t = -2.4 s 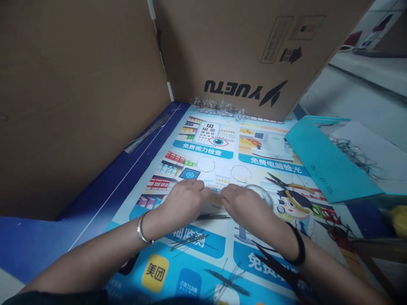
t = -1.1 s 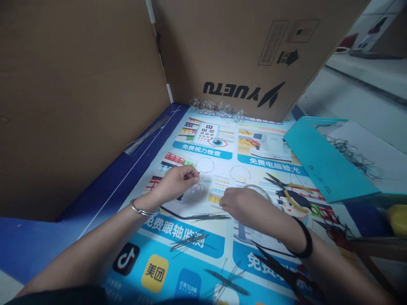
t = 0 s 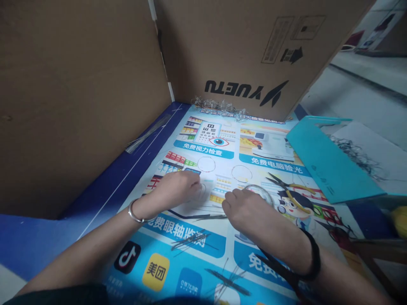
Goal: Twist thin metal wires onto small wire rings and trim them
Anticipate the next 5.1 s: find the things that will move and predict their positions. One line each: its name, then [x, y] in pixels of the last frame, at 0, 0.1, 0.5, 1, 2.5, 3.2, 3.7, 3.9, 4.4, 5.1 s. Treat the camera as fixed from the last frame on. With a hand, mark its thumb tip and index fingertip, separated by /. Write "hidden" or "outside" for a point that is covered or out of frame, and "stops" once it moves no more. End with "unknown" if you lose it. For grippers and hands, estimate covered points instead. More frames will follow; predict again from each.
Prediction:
thin wire piece: hidden hidden [216, 203] [217, 194] [216, 190] [197, 187] [197, 188] hidden hidden hidden
left hand: [200, 185]/[195, 188] [208, 202]/[205, 207] [200, 202]/[201, 209] [202, 198]/[208, 205] [215, 193]/[211, 192] [193, 184]/[193, 186] [196, 183]/[192, 184] [204, 196]/[203, 199] [200, 199]/[202, 203] [206, 202]/[205, 207]
right hand: [237, 206]/[232, 211] [237, 205]/[233, 210] [233, 204]/[230, 208] [230, 203]/[224, 205] [219, 194]/[222, 194] [232, 212]/[226, 217] [230, 211]/[227, 214] [230, 209]/[227, 212] [225, 202]/[225, 206] [226, 203]/[222, 208]

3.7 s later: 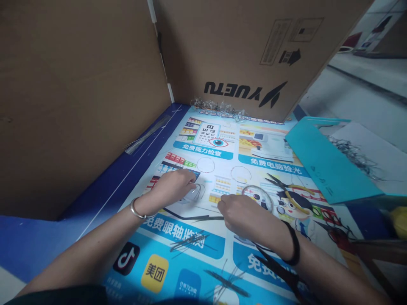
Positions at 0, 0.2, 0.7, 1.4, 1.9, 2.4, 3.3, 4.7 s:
thin wire piece: hidden hidden [214, 197] [212, 195] [213, 193] [215, 195] [194, 187] hidden
left hand: [195, 184]/[191, 185] [203, 197]/[202, 200] [199, 199]/[201, 204] [205, 202]/[204, 208] [204, 194]/[209, 198] [215, 196]/[211, 196] [191, 182]/[193, 181] [181, 242]/[183, 248]
right hand: [229, 212]/[226, 215] [229, 210]/[226, 212] [224, 202]/[224, 207] [225, 204]/[221, 209] [221, 197]/[216, 202] [215, 193]/[216, 194] [223, 218]/[223, 220] [223, 215]/[224, 221]

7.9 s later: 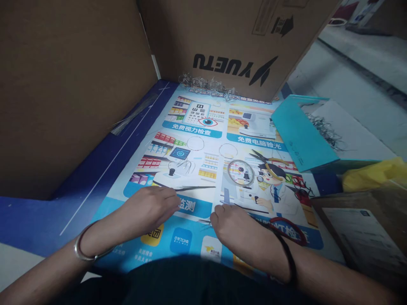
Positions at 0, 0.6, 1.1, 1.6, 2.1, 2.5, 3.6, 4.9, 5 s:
small bunch of wire offcuts: [207, 223] [225, 192] [266, 189] [390, 118] hidden hidden hidden hidden hidden
left hand: [178, 206]/[176, 210] [178, 200]/[180, 201] [170, 203]/[175, 201] [160, 195]/[164, 189] [161, 197]/[168, 189] [161, 193]/[167, 190] [164, 204]/[164, 211] [176, 138]/[177, 142] [176, 138]/[176, 142]
right hand: [223, 221]/[219, 225] [234, 206]/[233, 203] [270, 203]/[275, 202] [389, 122]/[389, 131] [375, 124]/[377, 128] [260, 160]/[264, 166] [250, 162]/[252, 168] [257, 158]/[257, 165] [261, 156]/[261, 164]

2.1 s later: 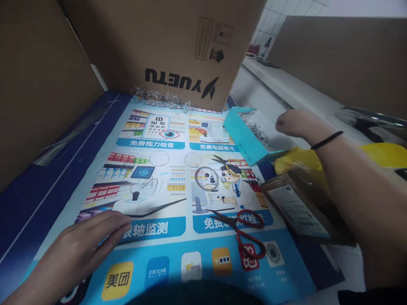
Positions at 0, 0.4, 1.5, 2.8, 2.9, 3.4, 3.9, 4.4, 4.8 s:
yellow-handled pliers: [228, 165] [228, 165] [228, 165] [228, 165] [228, 165] [228, 165] [229, 163] [243, 134] [192, 192]
left hand: [124, 232]/[131, 220] [123, 227]/[130, 221] [130, 239]/[130, 246] [135, 159]/[136, 162] [134, 159]/[135, 162] [141, 163]/[141, 166] [141, 161]/[140, 163] [148, 159]/[148, 160] [198, 216]/[195, 225]
right hand: [280, 128]/[282, 130] [219, 165]/[223, 169] [212, 168]/[215, 173] [217, 163]/[219, 169] [220, 161]/[222, 167] [238, 163]/[235, 163] [240, 162]/[236, 164] [253, 136]/[251, 134] [209, 181]/[205, 186]

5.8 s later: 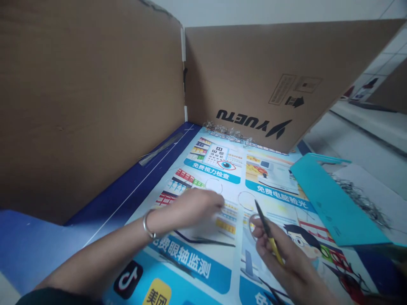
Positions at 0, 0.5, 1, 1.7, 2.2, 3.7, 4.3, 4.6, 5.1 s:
yellow-handled pliers: [268, 233] [261, 234] [263, 235] [291, 214] [271, 191] [270, 201] [273, 211] stops
small wire ring: hidden hidden hidden [231, 176] [243, 191] [245, 198] [240, 196] stops
left hand: [218, 209]/[218, 214] [193, 186]/[193, 188] [190, 185]/[194, 188] [224, 175]/[229, 179] [238, 188]/[238, 191] [246, 190]/[239, 193] [243, 183]/[234, 187] [243, 184]/[234, 188] [245, 186]/[235, 190]
right hand: [260, 244]/[251, 223] [258, 247]/[251, 224] [260, 247]/[251, 223] [262, 214]/[258, 208] [246, 194]/[247, 193] [246, 207]/[247, 203] [267, 211]/[260, 201] [269, 211]/[261, 202] [270, 212]/[260, 203]

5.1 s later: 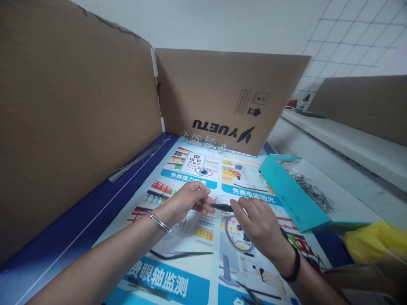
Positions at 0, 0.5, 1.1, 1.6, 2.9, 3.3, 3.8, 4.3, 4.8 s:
yellow-handled pliers: [230, 208] [230, 209] [230, 212] [230, 212] [235, 217] [234, 212] [226, 214] stops
left hand: [214, 189]/[207, 195] [214, 190]/[207, 195] [214, 192]/[208, 196] [214, 192]/[208, 196] [216, 192]/[210, 195] [213, 189]/[215, 193] [213, 196]/[216, 200] [212, 200]/[216, 203] [213, 200]/[216, 204]
right hand: [239, 211]/[231, 204] [239, 211]/[229, 204] [238, 213]/[230, 206] [238, 213]/[230, 205] [236, 222]/[228, 221] [239, 214]/[232, 208] [236, 216]/[227, 208] [233, 218]/[225, 208] [232, 217]/[225, 209]

